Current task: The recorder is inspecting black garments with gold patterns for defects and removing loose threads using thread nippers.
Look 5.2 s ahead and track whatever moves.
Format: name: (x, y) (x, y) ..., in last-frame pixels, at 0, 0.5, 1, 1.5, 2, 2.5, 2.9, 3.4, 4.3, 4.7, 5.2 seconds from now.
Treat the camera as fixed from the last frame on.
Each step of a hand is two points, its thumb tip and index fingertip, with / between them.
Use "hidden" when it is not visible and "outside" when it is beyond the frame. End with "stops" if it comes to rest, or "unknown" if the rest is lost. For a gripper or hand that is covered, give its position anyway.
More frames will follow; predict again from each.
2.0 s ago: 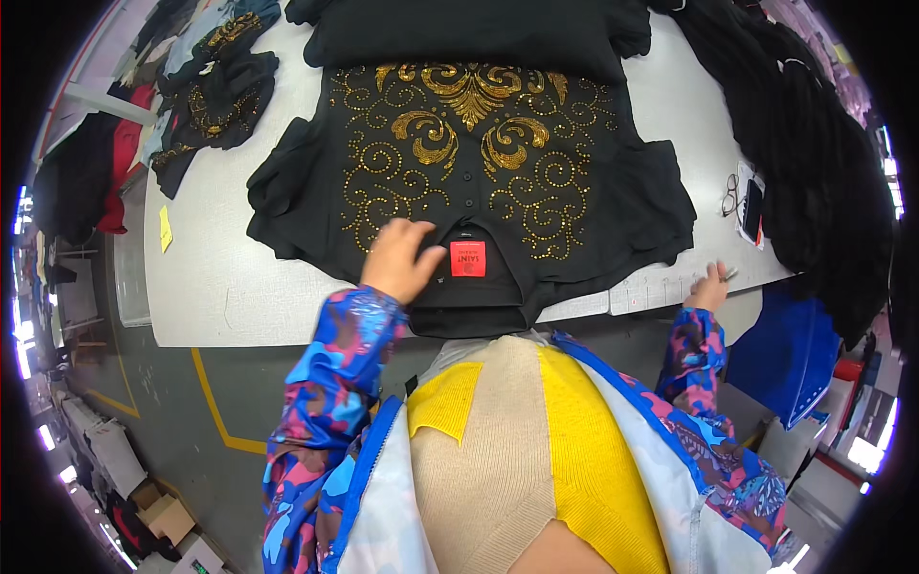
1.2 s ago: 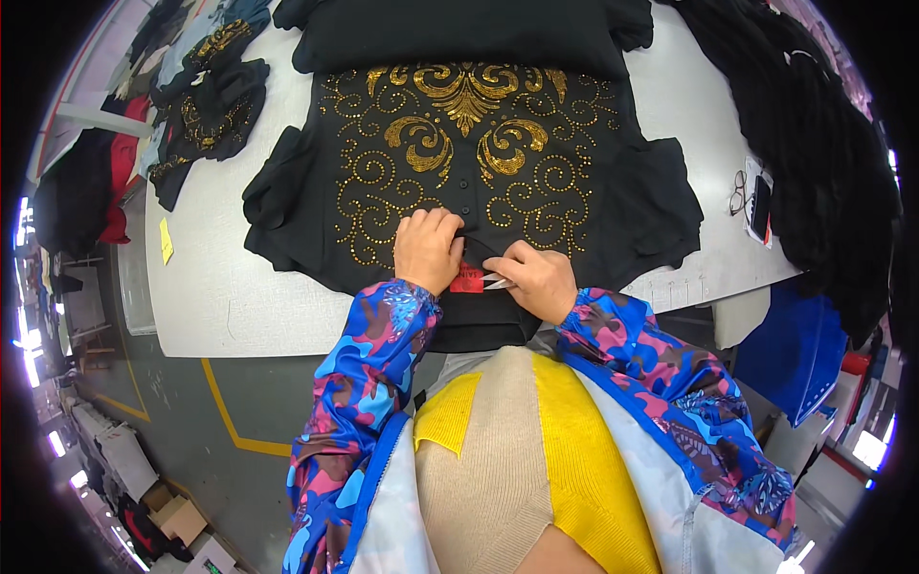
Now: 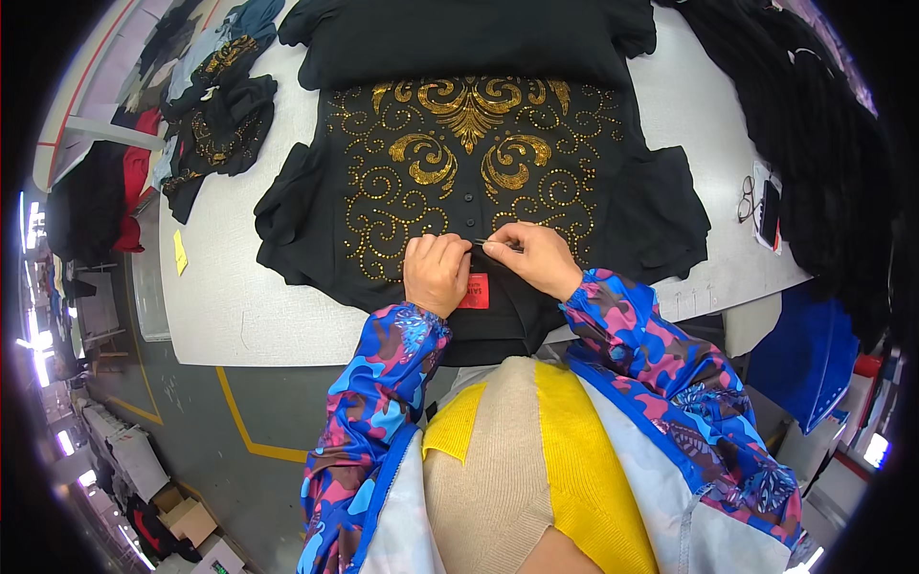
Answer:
thread nippers: (495, 244) (517, 217) (504, 302) (504, 310) (503, 314) (516, 300) (519, 283) (497, 265) stops
left hand: (465, 253)/(467, 246) (468, 250)/(472, 244) (472, 258)/(477, 240) (457, 292)/(460, 283) (460, 311)/(466, 291) (443, 257)/(480, 272) (460, 263)/(467, 270) (462, 263)/(463, 272) (467, 261)/(472, 271) stops
right hand: (490, 249)/(497, 243) (506, 233)/(509, 226) (514, 294)/(505, 286) (511, 300)/(503, 294) (511, 306)/(499, 297) (512, 297)/(507, 286) (513, 294)/(512, 284) (492, 272)/(498, 255) (487, 272)/(499, 264) stops

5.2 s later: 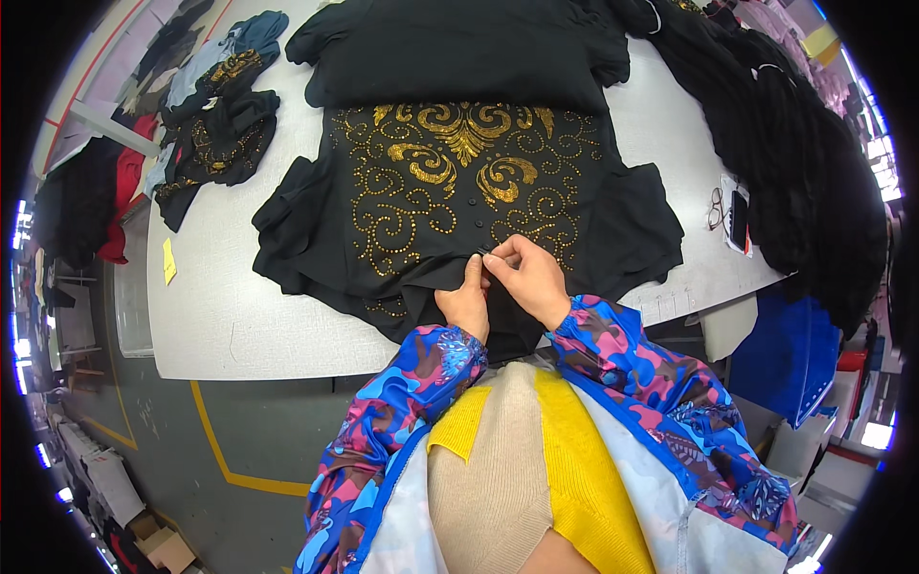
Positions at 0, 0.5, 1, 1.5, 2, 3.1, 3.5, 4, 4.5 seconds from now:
thread nippers: (503, 257) (500, 257) (502, 254) (514, 279) (516, 262) (486, 219) (507, 180) (489, 184) (475, 234)
left hand: (475, 255)/(481, 265) (475, 255)/(481, 266) (474, 253)/(479, 264) (465, 257)/(473, 268) (439, 261)/(436, 247) (477, 235)/(480, 227) (479, 233)/(480, 235) (466, 292)/(476, 278) (478, 330)/(491, 312)
right hand: (489, 259)/(499, 259) (488, 257)/(497, 259) (496, 256)/(506, 253) (508, 286)/(508, 264) (511, 262)/(512, 255) (481, 222)/(480, 210) (494, 191)/(491, 180) (487, 193)/(488, 186) (475, 244)/(475, 232)

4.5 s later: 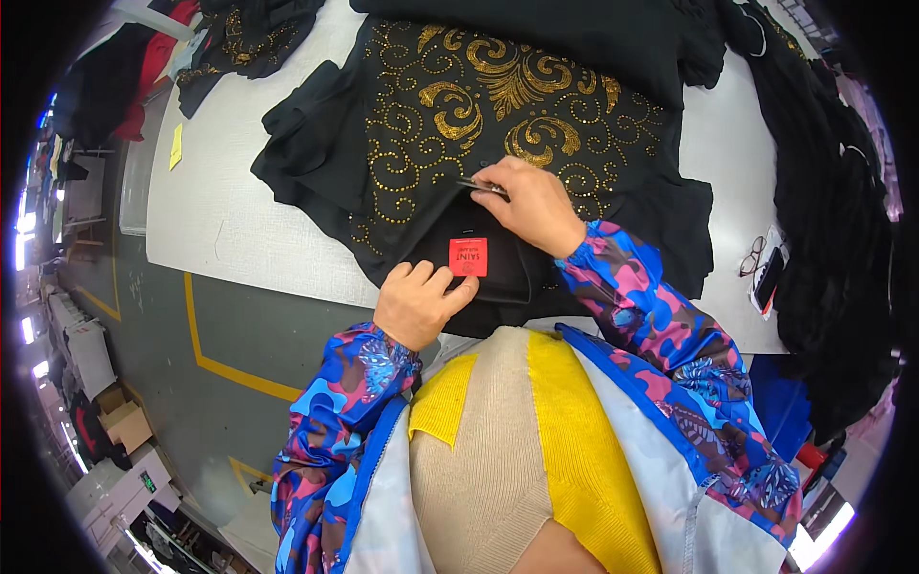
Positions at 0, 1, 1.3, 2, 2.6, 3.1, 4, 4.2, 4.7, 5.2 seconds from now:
thread nippers: (481, 187) (679, 224) (705, 245) (745, 249) outside outside (685, 258) (683, 274) (660, 297) (698, 279)
black polo shirt with gold pattern: (488, 155) (498, 149) (485, 146) (498, 138) (490, 133) (490, 133) hidden hidden hidden hidden
black polo shirt with gold pattern: (538, 26) (538, 26) (538, 26) (538, 26) outside outside (529, 157) (530, 167) (506, 176) (479, 169)
left hand: (452, 294)/(472, 280) (389, 176)/(387, 152) (270, 170)/(250, 176) (521, 216)/(528, 176) (544, 212)/(548, 177) (547, 202)/(548, 170) (413, 190)/(407, 191) (427, 215)/(404, 195) (418, 222)/(398, 159) (267, 235)/(278, 224)
right hand: (478, 198)/(482, 184) (674, 220)/(676, 211) (694, 239)/(710, 233) (737, 242)/(738, 247) outside/(686, 4) outside (680, 263)/(675, 253) (679, 277)/(675, 264) (643, 300)/(647, 281) (683, 276)/(680, 267)

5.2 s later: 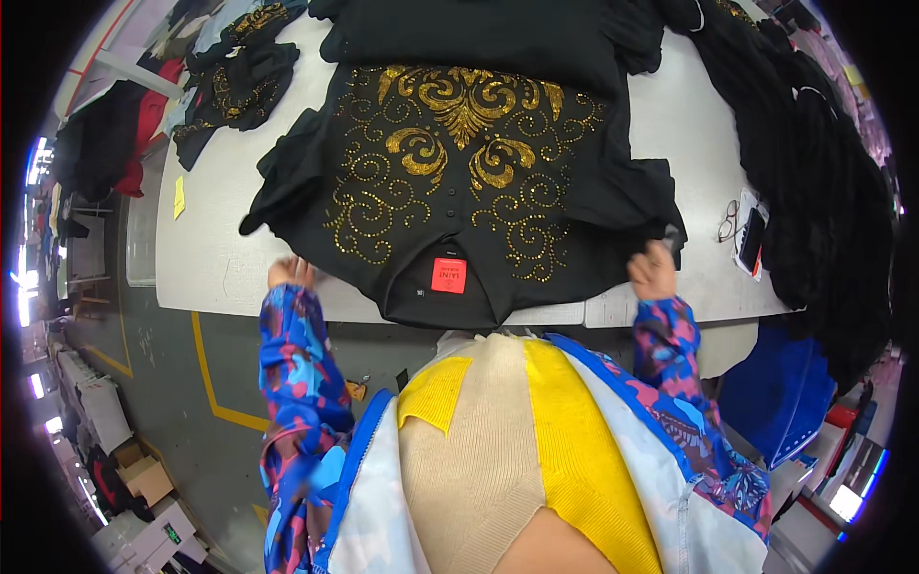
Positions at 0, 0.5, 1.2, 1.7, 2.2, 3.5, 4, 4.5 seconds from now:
thread nippers: (669, 241) (553, 201) (476, 194) (504, 188) (494, 183) (493, 191) (478, 197) (481, 197)
left hand: (279, 258)/(288, 248) (466, 247)/(471, 223) (467, 254)/(473, 232) (471, 213)/(454, 199) (462, 201)/(454, 194) (448, 207)/(444, 202) stops
right hand: (654, 241)/(651, 234) (543, 216)/(541, 210) (473, 208)/(480, 207) (489, 200)/(492, 202) (487, 198)/(487, 194) (488, 197)/(498, 186) (474, 203)/(483, 194) (477, 201)/(485, 195)

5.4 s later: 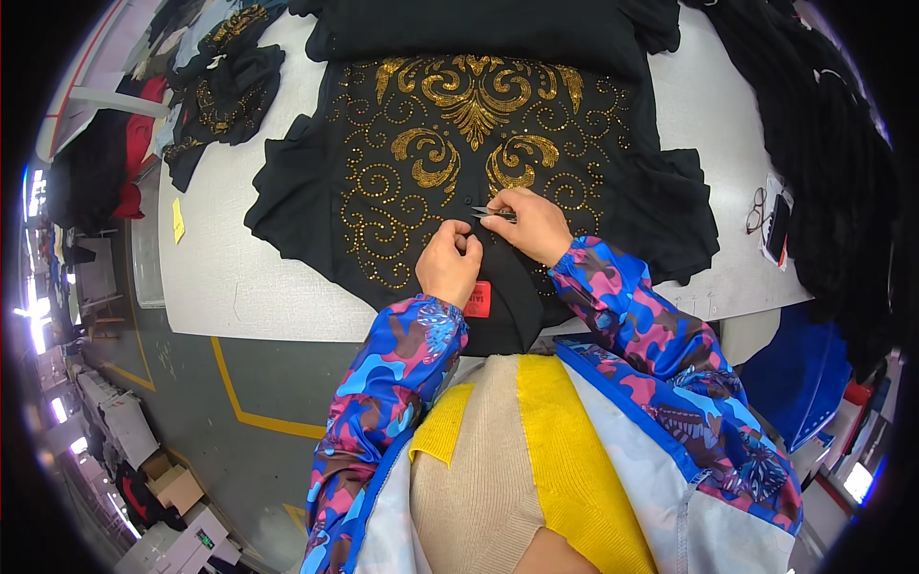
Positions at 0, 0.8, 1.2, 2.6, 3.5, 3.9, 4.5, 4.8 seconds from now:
thread nippers: (492, 212) (541, 200) (530, 250) (490, 194) (480, 225) (483, 263) (641, 24) outside
black polo shirt with gold pattern: (481, 26) (481, 26) (481, 26) (481, 26) (481, 26) (481, 26) (481, 26) outside
left hand: (473, 239)/(465, 232) (472, 238)/(465, 232) (441, 281)/(443, 250) (461, 352)/(452, 346) (451, 353)/(469, 345) (474, 359)/(470, 350) (502, 291)/(478, 245) (496, 227)/(467, 201)
right hand: (488, 221)/(497, 208) (522, 202)/(524, 199) (516, 258)/(519, 253) (480, 217)/(485, 218) (479, 248)/(477, 232) (475, 274)/(471, 263) (633, 36)/(622, 37) outside

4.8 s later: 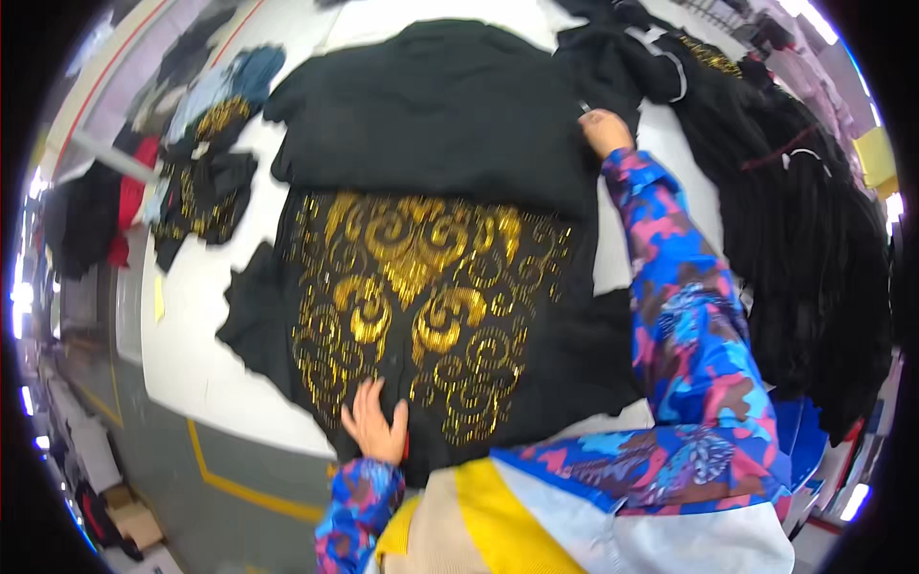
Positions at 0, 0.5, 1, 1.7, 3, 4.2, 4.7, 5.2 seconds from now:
thread nippers: (586, 109) (552, 48) (581, 421) hidden hidden hidden (614, 319) (594, 411)
black polo shirt with gold pattern: (438, 118) (440, 90) (415, 368) (450, 387) (589, 393) (585, 330) (549, 347) (603, 383)
left hand: (395, 414)/(372, 390) (404, 389)/(377, 366) (268, 425)/(305, 397) (345, 438)/(316, 407) (408, 324)/(413, 295) (506, 387)/(514, 354) (510, 404)/(517, 372) (511, 403)/(518, 370)
right hand: (567, 121)/(567, 117) (545, 53)/(553, 57) (571, 427)/(569, 424) (564, 439)/(561, 432) (555, 419)/(569, 398) (553, 368)/(560, 364) (625, 349)/(623, 353) (600, 413)/(606, 407)

